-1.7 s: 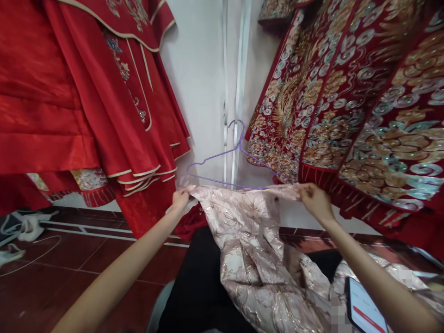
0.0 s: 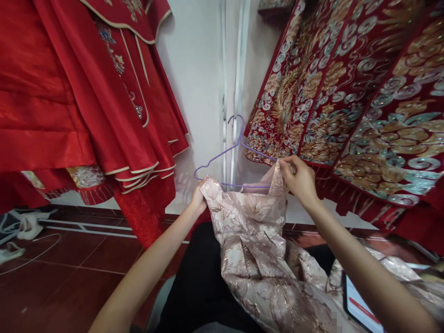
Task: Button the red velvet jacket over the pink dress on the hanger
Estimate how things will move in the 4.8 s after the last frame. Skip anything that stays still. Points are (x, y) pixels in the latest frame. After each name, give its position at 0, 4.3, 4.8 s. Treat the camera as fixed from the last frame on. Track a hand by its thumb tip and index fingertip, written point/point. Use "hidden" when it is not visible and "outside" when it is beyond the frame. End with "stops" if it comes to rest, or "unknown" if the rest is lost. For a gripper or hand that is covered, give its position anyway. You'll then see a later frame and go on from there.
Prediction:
red velvet jacket: (201, 218) (195, 217) (223, 198)
right hand: (283, 163)/(281, 164) (232, 201)/(234, 192) unknown

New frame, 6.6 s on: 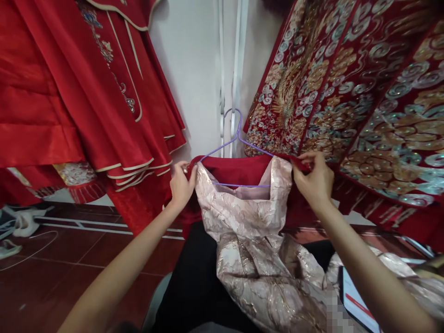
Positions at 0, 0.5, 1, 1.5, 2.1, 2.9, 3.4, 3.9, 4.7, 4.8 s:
red velvet jacket: (237, 171) (235, 171) (237, 199) (238, 199) (239, 199) (237, 198) (237, 192) (236, 196) (239, 193) (239, 193)
left hand: (194, 169)/(187, 164) (204, 167)/(202, 167) (227, 192)/(227, 184) (227, 192)/(229, 188) (234, 188)/(235, 188) (231, 187)/(237, 187) (230, 196)/(232, 191) (212, 204)/(211, 198) stops
right hand: (293, 163)/(298, 159) (265, 171)/(272, 173) (242, 194)/(244, 188) (237, 190)/(231, 187) (239, 186)/(241, 179) (240, 190)/(247, 174) (251, 206)/(255, 184) (263, 219)/(264, 213) (220, 206)/(220, 198) (218, 204)/(217, 194)

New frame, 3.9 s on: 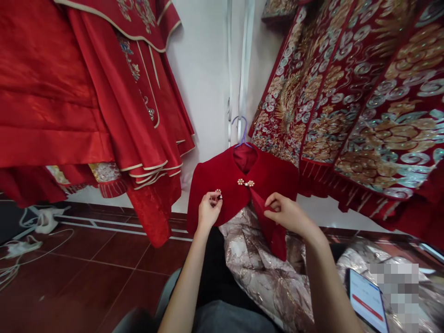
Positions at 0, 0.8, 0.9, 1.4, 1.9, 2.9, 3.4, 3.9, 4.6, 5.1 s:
left hand: (220, 200)/(219, 195) (221, 201)/(221, 194) (220, 202)/(221, 193) (220, 198)/(220, 193) (217, 205)/(218, 197) (216, 212)/(207, 199) (219, 215)/(209, 198) (236, 229)/(234, 212) (230, 224)/(229, 216) (236, 227)/(233, 220)
right hand: (267, 212)/(268, 208) (228, 201)/(228, 195) (226, 200)/(225, 191) (226, 195)/(221, 192) (232, 200)/(229, 198) (238, 233)/(240, 227) (255, 217)/(260, 213) (242, 227)/(245, 220) (239, 227)/(241, 221) (240, 223)/(242, 218)

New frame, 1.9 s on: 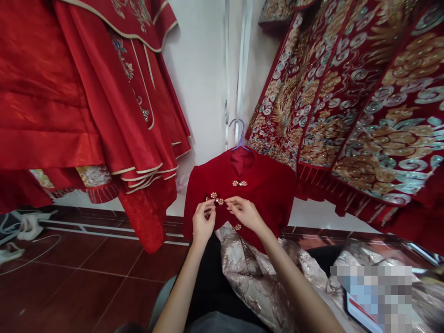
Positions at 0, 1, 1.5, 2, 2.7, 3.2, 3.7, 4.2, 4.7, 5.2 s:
left hand: (214, 209)/(215, 201) (212, 217)/(203, 203) (216, 220)/(205, 202) (233, 235)/(231, 217) (227, 230)/(226, 222) (234, 232)/(230, 225) (236, 230)/(231, 225) (234, 227)/(231, 225) (230, 227)/(230, 227) (228, 228)/(226, 225)
right hand: (229, 204)/(225, 203) (235, 238)/(237, 232) (253, 222)/(257, 218) (239, 233)/(242, 225) (236, 233)/(238, 226) (237, 228)/(239, 223) (239, 225)/(241, 220) (237, 226)/(238, 222) (234, 225)/(234, 222) (246, 224)/(245, 223)

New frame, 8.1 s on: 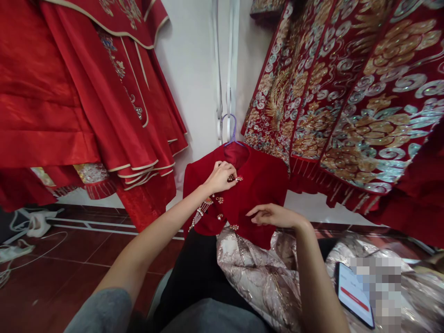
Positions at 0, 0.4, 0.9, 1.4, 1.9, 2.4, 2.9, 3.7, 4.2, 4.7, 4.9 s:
pink brocade dress: (248, 264) (248, 264) (248, 264) (248, 264) (248, 264) (248, 264) (248, 264) (240, 243) (243, 243) stops
red velvet jacket: (237, 194) (235, 194) (233, 195) (234, 195) (227, 203) (226, 164) (225, 166) (183, 205) stops
left hand: (238, 181)/(237, 180) (239, 181)/(238, 181) (237, 179)/(237, 181) (238, 179)/(238, 180) (219, 185)/(216, 188) unknown
right hand: (253, 222)/(247, 218) (254, 192)/(250, 189) (247, 192)/(246, 191) (251, 192)/(249, 191) (221, 174)/(227, 166) (255, 173)/(268, 163) (263, 162)/(279, 162) (273, 164)/(269, 163) (291, 177)/(290, 178) (300, 190)/(298, 191) (305, 188)/(303, 188)

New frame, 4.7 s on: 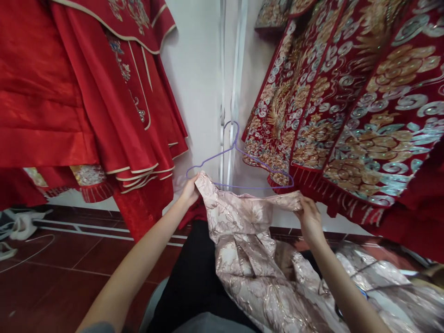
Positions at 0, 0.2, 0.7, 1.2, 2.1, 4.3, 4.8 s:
red velvet jacket: (196, 211) (196, 211) (196, 211) (196, 211) (196, 211) (189, 214) (230, 184)
left hand: (202, 173)/(205, 176) (201, 173)/(203, 176) (206, 177)/(208, 179) (183, 179)/(185, 182) (180, 183)/(182, 184) (212, 185)/(207, 188) (198, 172)/(201, 176)
right hand: (302, 200)/(299, 200) (307, 198)/(304, 197) (286, 169)/(289, 172) unknown

